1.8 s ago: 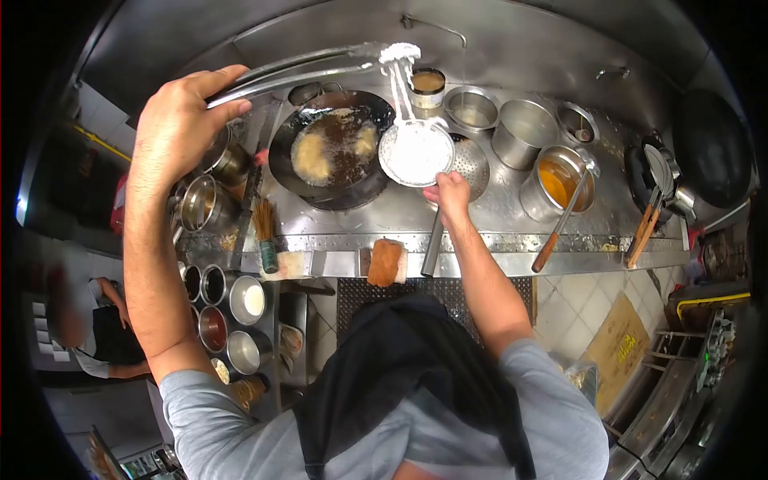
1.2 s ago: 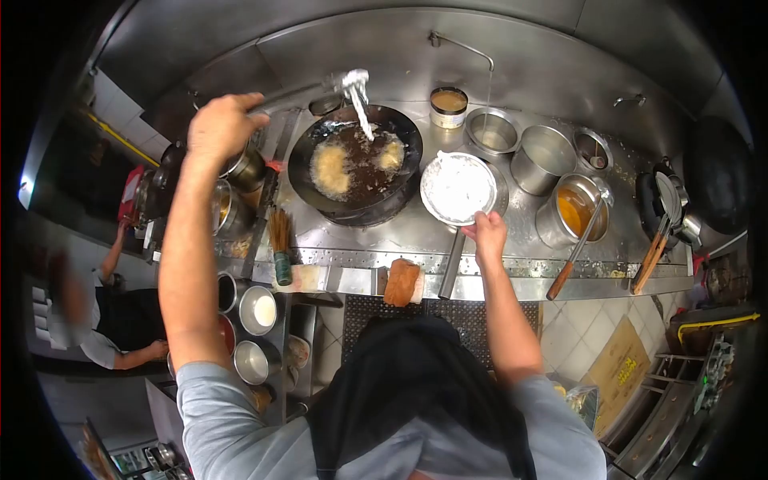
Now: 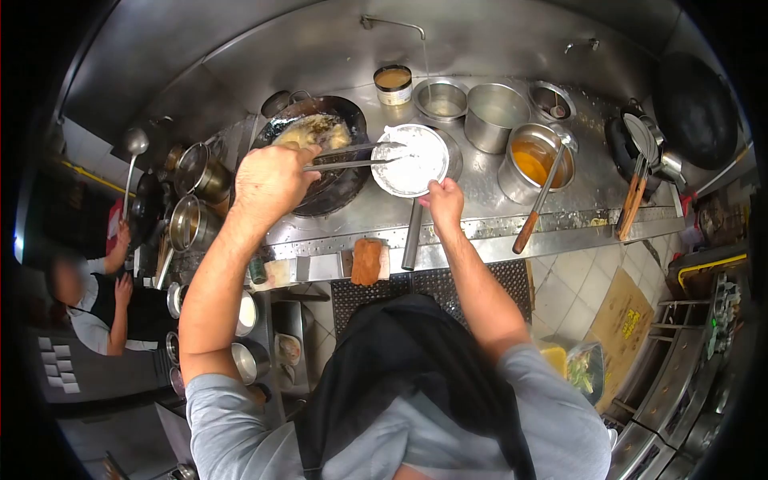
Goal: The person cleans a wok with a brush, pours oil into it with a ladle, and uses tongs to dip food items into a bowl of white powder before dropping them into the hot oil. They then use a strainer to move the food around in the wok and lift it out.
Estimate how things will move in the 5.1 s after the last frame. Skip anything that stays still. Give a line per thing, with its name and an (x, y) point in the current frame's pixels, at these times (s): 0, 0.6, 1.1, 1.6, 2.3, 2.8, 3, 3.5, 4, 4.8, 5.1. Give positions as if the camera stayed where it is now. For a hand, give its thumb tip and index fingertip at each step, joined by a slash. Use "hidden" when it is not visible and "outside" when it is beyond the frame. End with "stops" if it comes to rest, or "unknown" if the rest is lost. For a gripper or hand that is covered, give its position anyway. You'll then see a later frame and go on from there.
metal tongs: (350, 156) (279, 110) (183, 65) (264, 114) (345, 144) (334, 140) (311, 128) (311, 135) (318, 152) (238, 89) (186, 54)
bowl of white powder: (409, 160) (394, 160) (387, 158) (410, 169) (412, 167) (400, 165) (394, 161) (380, 159) (386, 159) (377, 160) (377, 162)
bunch of floured food strips: hidden (375, 102) (301, 72) (303, 118) hidden hidden hidden hidden hidden hidden hidden
bunch of floured food strips: hidden hidden hidden hidden hidden hidden hidden hidden hidden (337, 89) (318, 52)
left hand: (312, 176)/(314, 149) (226, 142)/(224, 107) (145, 109)/(136, 85) (241, 130)/(237, 120) (312, 160)/(313, 132) (292, 157)/(297, 131) (267, 153)/(270, 123) (278, 158)/(278, 129) (278, 169)/(279, 143) (177, 133)/(177, 94) (127, 111)/(122, 78)
right hand: (431, 179)/(428, 182) (417, 176)/(414, 180) (410, 174)/(407, 178) (432, 187)/(428, 188) (433, 184)/(434, 194) (424, 182)/(420, 186) (419, 177)/(415, 182) (406, 175)/(402, 177) (410, 175)/(406, 177) (402, 174)/(397, 176) (401, 177)/(398, 181)

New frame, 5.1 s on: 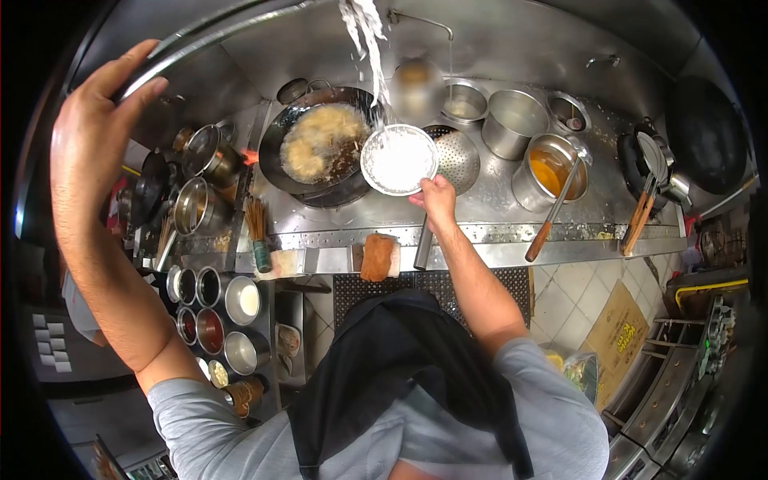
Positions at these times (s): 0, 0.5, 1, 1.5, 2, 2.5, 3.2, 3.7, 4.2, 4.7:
metal tongs: (222, 24) (261, 105) (322, 126) (364, 147) (301, 80) (237, 46) (315, 121) (380, 168) (363, 154) (336, 149)
bowl of white powder: (400, 160) (421, 165) (426, 169) (425, 165) (414, 163) (415, 161) (432, 176) (424, 175) (413, 174) (404, 171)
bunch of floured food strips: (368, 42) (324, 115) hidden hidden hidden hidden hidden hidden hidden hidden
bunch of floured food strips: hidden hidden hidden hidden (395, 88) (333, 45) hidden hidden hidden hidden
left hand: (149, 81)/(146, 43) (221, 131)/(217, 110) (274, 148)/(274, 119) (315, 158)/(328, 130) (237, 112)/(243, 69) (182, 89)/(176, 57) (281, 148)/(275, 126) (342, 181)/(349, 153) (323, 169)/(327, 144) (300, 165)/(303, 139)
right hand: (423, 177)/(420, 180) (443, 185)/(438, 188) (449, 186)/(445, 192) (449, 183)/(445, 190) (438, 180)/(434, 185) (437, 179)/(433, 182) (455, 194)/(451, 197) (448, 193)/(447, 202) (438, 190)/(437, 198) (428, 186)/(425, 190)

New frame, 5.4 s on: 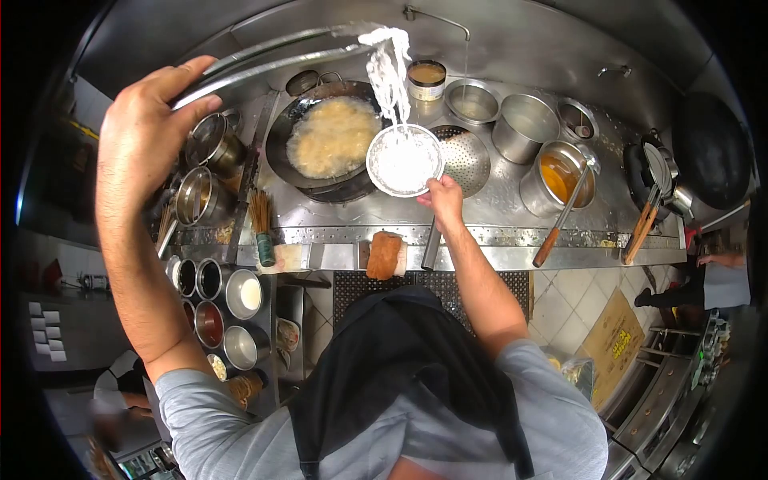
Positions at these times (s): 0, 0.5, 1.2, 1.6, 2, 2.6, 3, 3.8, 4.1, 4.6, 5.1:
metal tongs: (278, 54) (172, 19) (226, 112) (253, 115) (361, 152) (394, 154) (303, 81) (358, 151) (390, 166) (331, 102) (361, 136)
bowl of white powder: (404, 160) (404, 157) (425, 164) (432, 170) (448, 172) (464, 178) (443, 176) (451, 178) (448, 175) (444, 166) (457, 168)
bunch of floured food strips: (389, 72) (316, 37) (270, 113) hidden hidden hidden hidden hidden hidden hidden hidden
left hand: (207, 98)/(204, 55) (136, 64)/(128, 40) (207, 136)/(200, 120) (247, 133)/(238, 120) (317, 166)/(323, 138) (346, 164)/(357, 138) (251, 117)/(248, 82) (314, 170)/(313, 144) (354, 177)/(357, 156) (293, 126)/(291, 102) (317, 160)/(318, 129)
right hand: (430, 177)/(425, 180) (432, 175)/(427, 176) (473, 200)/(468, 203) (478, 209)/(474, 212) (467, 194)/(465, 204) (467, 191)/(464, 195) (456, 187)/(453, 190) (462, 195)/(462, 207) (458, 191)/(458, 204) (452, 182)/(454, 193) (462, 187)/(461, 199)

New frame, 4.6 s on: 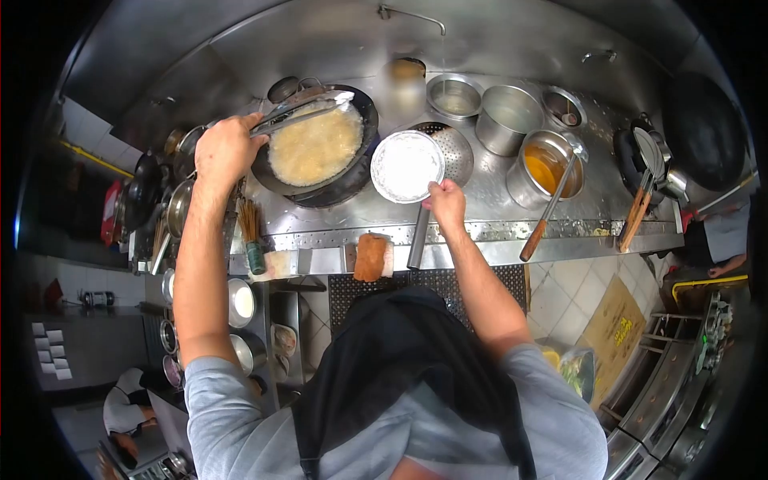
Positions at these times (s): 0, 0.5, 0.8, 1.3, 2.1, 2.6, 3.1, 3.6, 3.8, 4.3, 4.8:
metal tongs: (298, 112) (327, 143) (373, 184) (367, 266) (422, 344) (512, 375) (575, 383) (600, 301) (573, 229) (540, 68) (485, 83)
bowl of white powder: (407, 167) (415, 169) (418, 173) (430, 249) outside outside stops
left hand: (262, 139)/(259, 115) (286, 170)/(285, 140) (336, 211)/(337, 178) (349, 283)/(345, 263) (378, 357)/(386, 335) (456, 406)/(457, 385) (542, 409)/(538, 389) (575, 336)/(566, 329) (554, 271)/(551, 266) (401, 300)/(405, 299) (459, 402)/(456, 403)
right hand: (431, 180)/(433, 191) (440, 185)/(440, 197) (442, 191)/(441, 200) (443, 265)/(439, 264) outside (456, 441)/(463, 436) (488, 423)/(490, 417) (569, 344)/(568, 327) (556, 281)/(551, 268) (556, 112)/(552, 113) (506, 78)/(503, 73)

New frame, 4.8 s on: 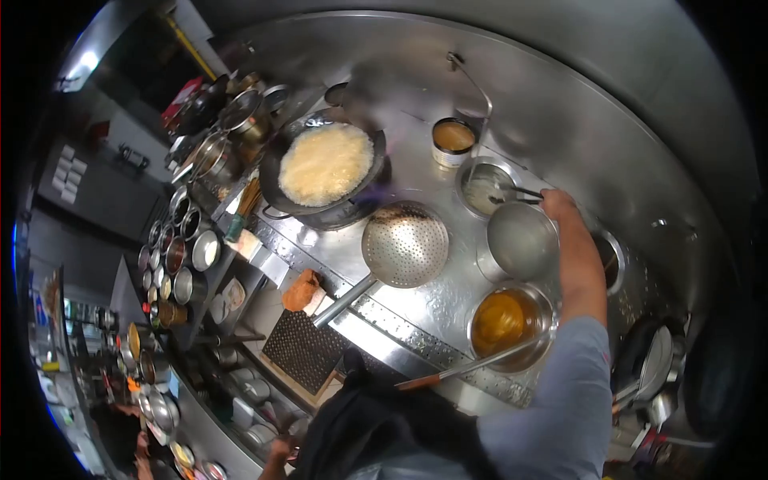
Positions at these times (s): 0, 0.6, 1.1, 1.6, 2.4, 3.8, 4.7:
metal tongs: (518, 194) (511, 192) (432, 138) (347, 185) (517, 200) (291, 250) (240, 246)
left hand: (297, 439)/(296, 437) (313, 444)/(313, 440) (304, 409)/(308, 410) (280, 401)/(285, 403) (311, 447)/(316, 448) (271, 409)/(276, 412) (220, 384)/(224, 383)
right hand: (544, 201)/(547, 194) (540, 195)/(537, 192) (477, 162)/(485, 130) (372, 198)/(379, 177) (540, 194)/(539, 190) (317, 292)/(332, 273) (239, 259)/(250, 245)

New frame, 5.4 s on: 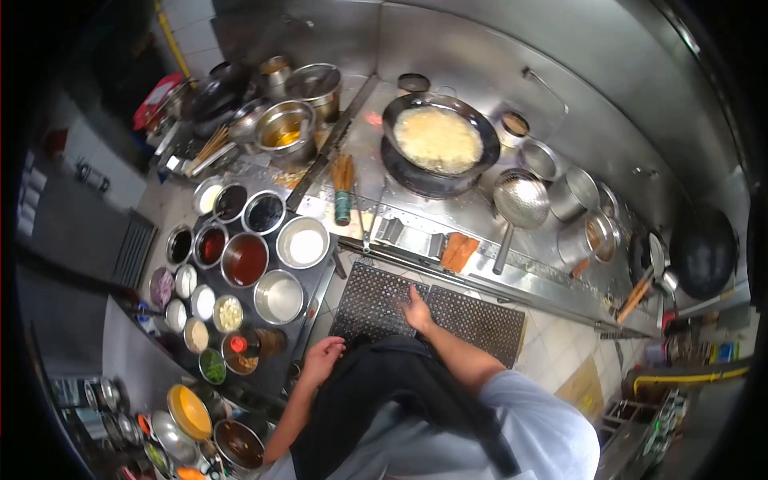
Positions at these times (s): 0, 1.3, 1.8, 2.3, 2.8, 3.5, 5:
wire mesh strainer: (312, 82) (312, 82) (336, 56) (409, 63) (418, 63) (423, 131) (430, 110)
left hand: (339, 343)/(341, 338) (302, 125)/(301, 127) (326, 99)/(330, 92) (391, 78)/(391, 76) (390, 80)/(391, 78) (357, 145)/(366, 135) (385, 164)/(385, 152)
right hand: (404, 301)/(412, 283) (478, 372)/(475, 370) (450, 397)/(448, 396) (463, 403)/(460, 401) (451, 418)/(450, 409) (478, 380)/(476, 378) (470, 376)/(469, 372)

